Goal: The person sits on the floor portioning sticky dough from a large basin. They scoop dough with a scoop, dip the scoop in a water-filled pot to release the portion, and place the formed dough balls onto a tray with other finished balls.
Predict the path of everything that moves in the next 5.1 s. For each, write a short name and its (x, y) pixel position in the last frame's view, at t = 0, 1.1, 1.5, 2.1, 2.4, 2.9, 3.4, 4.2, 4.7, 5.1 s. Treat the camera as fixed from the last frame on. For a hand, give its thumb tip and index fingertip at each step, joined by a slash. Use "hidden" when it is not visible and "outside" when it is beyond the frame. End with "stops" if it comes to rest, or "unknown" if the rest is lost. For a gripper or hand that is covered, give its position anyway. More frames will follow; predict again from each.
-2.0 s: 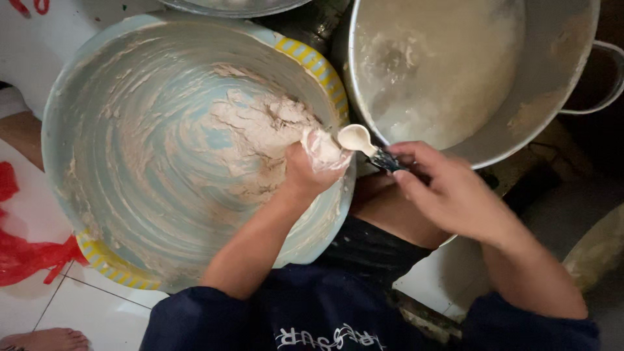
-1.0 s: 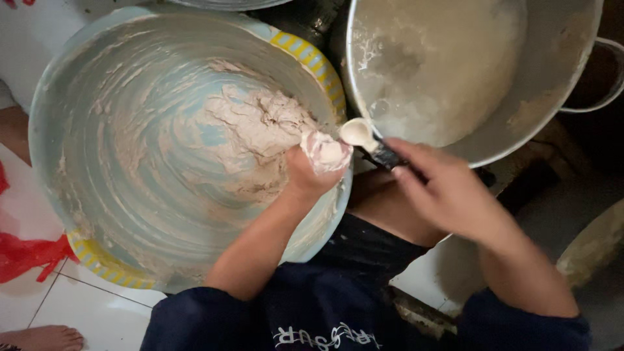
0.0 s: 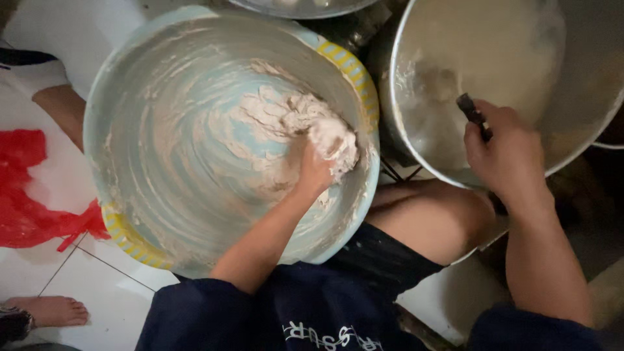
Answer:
white scoop with black handle: (463, 100) (430, 126) (398, 163) (405, 141) (439, 97) (395, 155) (402, 148) (379, 174) (419, 121) (442, 93)
mass of sticky pale dough: (307, 125) (301, 122) (302, 122) (305, 139) (311, 132) (302, 119) (303, 119) (300, 128) (300, 137) (296, 119)
left hand: (339, 149)/(329, 130) (352, 141)/(340, 145) (365, 156)/(350, 148) (301, 117)/(279, 116) (322, 135)/(304, 121) (369, 149)/(354, 142) (351, 143)/(340, 136) (365, 165)/(361, 154) (286, 167)/(282, 161) (346, 146)/(339, 142)
right hand: (470, 126)/(476, 102) (448, 154)/(448, 122) (425, 190)/(418, 160) (428, 166)/(415, 141) (445, 123)/(448, 98) (428, 182)/(419, 159) (424, 177)/(411, 151) (396, 199)/(389, 165) (433, 155)/(424, 128) (448, 119)/(453, 92)

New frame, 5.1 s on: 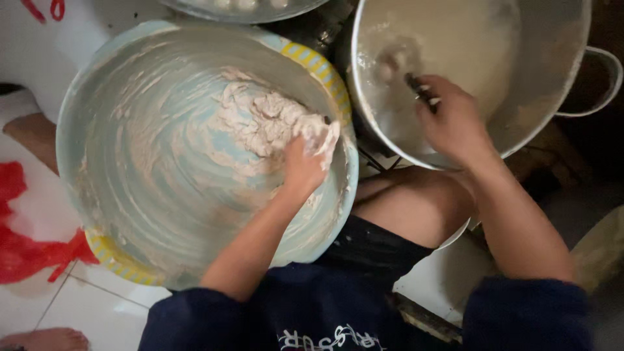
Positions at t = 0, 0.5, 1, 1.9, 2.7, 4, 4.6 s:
white scoop with black handle: (409, 80) (360, 156) (405, 111) (408, 113) (358, 170) (364, 150) (410, 99)
mass of sticky pale dough: (273, 122) (270, 124) (273, 120) (270, 125) (270, 128) (274, 134) (269, 135)
left hand: (326, 142)/(318, 140) (348, 151)/(338, 143) (328, 135)/(316, 133) (332, 136)/(319, 137) (342, 164)/(334, 156) (353, 148)/(346, 143) (337, 139)/(329, 146)
right hand: (418, 105)/(420, 79) (383, 181)/(373, 152) (424, 140)/(416, 111) (421, 145)/(416, 115) (380, 190)/(362, 170) (388, 175)/(380, 150) (426, 122)/(422, 97)

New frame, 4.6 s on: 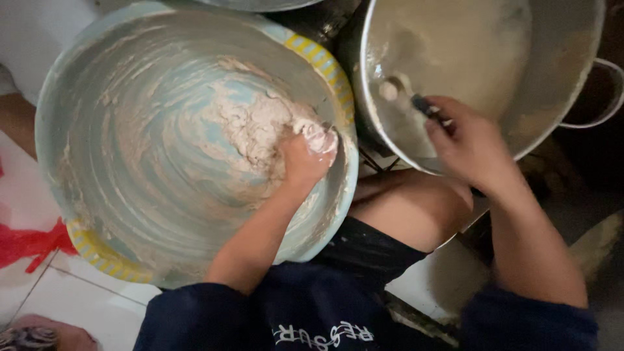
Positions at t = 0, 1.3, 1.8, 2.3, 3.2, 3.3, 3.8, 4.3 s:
white scoop with black handle: (413, 100) (399, 139) (360, 164) (434, 66) (387, 133) (407, 106) (376, 161) (413, 136)
mass of sticky pale dough: (265, 129) (269, 127) (262, 128) (292, 127) (274, 120) (271, 121) (275, 129) (282, 136)
left hand: (335, 136)/(326, 143) (346, 145)/(332, 146) (331, 154)/(321, 147) (301, 132)/(290, 134) (339, 141)/(319, 132) (333, 135)/(318, 130) (355, 159)/(344, 154) (280, 152)/(264, 151)
right hand: (428, 125)/(426, 99) (419, 164)/(409, 140) (387, 184)/(369, 163) (444, 99)/(454, 69) (410, 157)/(397, 129) (423, 140)/(416, 108) (403, 182)/(395, 151) (432, 165)/(426, 137)

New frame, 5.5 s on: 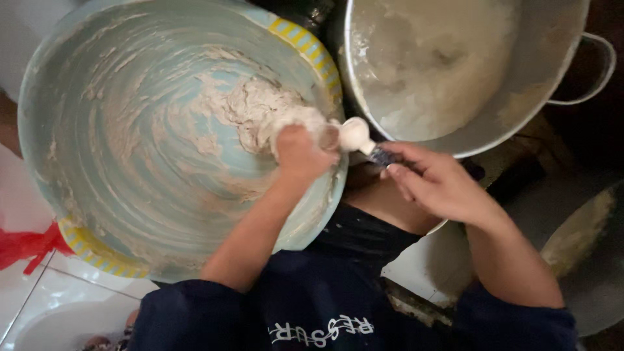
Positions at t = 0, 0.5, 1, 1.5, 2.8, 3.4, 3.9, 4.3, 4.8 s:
white scoop with black handle: (370, 148) (406, 132) (385, 145) (434, 110) (446, 82) (400, 124) (389, 134) (363, 151) (450, 61)
mass of sticky pale dough: (265, 112) (265, 112) (267, 113) (267, 116) (256, 105) (260, 107) (262, 110) (259, 113) (288, 125)
left hand: (331, 143)/(316, 134) (332, 136)/(321, 143) (328, 137)/(313, 135) (330, 142)/(320, 145) (337, 128)/(329, 132) (321, 128)/(311, 121) (340, 134)/(329, 139) (334, 144)/(325, 133) (298, 120)/(287, 110)
right hand: (394, 169)/(381, 147) (422, 157)/(417, 133) (408, 170)/(395, 141) (438, 139)/(436, 113) (450, 115)/(451, 100) (417, 148)/(407, 125) (412, 155)/(407, 126) (390, 169)/(373, 146) (463, 77)/(470, 64)

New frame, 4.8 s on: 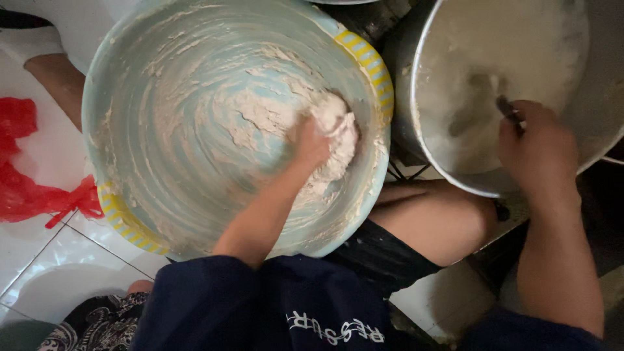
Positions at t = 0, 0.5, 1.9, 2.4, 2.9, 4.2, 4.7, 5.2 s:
white scoop with black handle: (500, 99) (402, 166) (446, 140) (514, 108) (388, 174) (411, 151) (489, 86) (387, 163)
mass of sticky pale dough: (322, 132) (313, 126) (307, 134) (311, 120) (309, 121) (311, 125) (312, 108) (310, 113)
left hand: (333, 129)/(323, 117) (380, 163)/(373, 155) (321, 163)/(308, 169) (369, 150)/(367, 145) (371, 167)/(370, 155) (315, 136)/(301, 133) (355, 134)/(346, 135) (371, 155)/(365, 145)
right hand: (512, 118)/(521, 106) (419, 195)/(419, 166) (459, 169)/(454, 142) (504, 143)/(510, 128) (408, 199)/(397, 173) (433, 175)/(421, 149) (491, 114)/(501, 94) (408, 189)/(397, 162)

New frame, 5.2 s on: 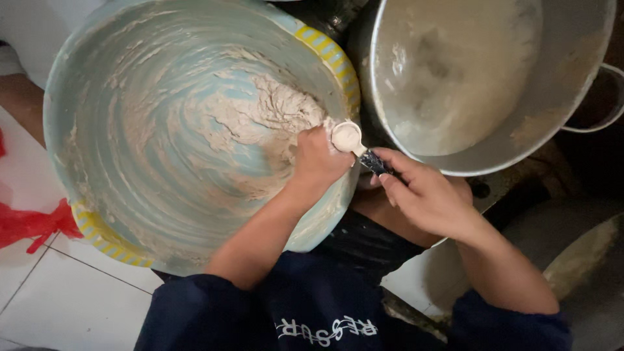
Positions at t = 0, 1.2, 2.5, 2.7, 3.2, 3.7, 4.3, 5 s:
white scoop with black handle: (362, 152) (362, 147) (360, 149) (394, 111) (384, 134) (387, 118) (387, 137) (458, 99)
mass of sticky pale dough: (283, 110) (277, 111) (282, 112) (282, 106) (281, 110) (282, 106) (277, 111) (291, 121)
left hand: (348, 145)/(341, 136) (338, 141)/(328, 135) (349, 142)/(342, 131) (331, 118)/(317, 116) (348, 132)/(336, 128) (336, 121)/(326, 121) (356, 135)/(345, 134) (286, 94)/(257, 90)
right hand: (384, 175)/(371, 150) (390, 169)/(370, 144) (386, 170)/(371, 147) (414, 144)/(401, 115) (408, 160)/(402, 127) (408, 147)/(394, 117) (408, 164)/(403, 131) (467, 129)/(471, 101)

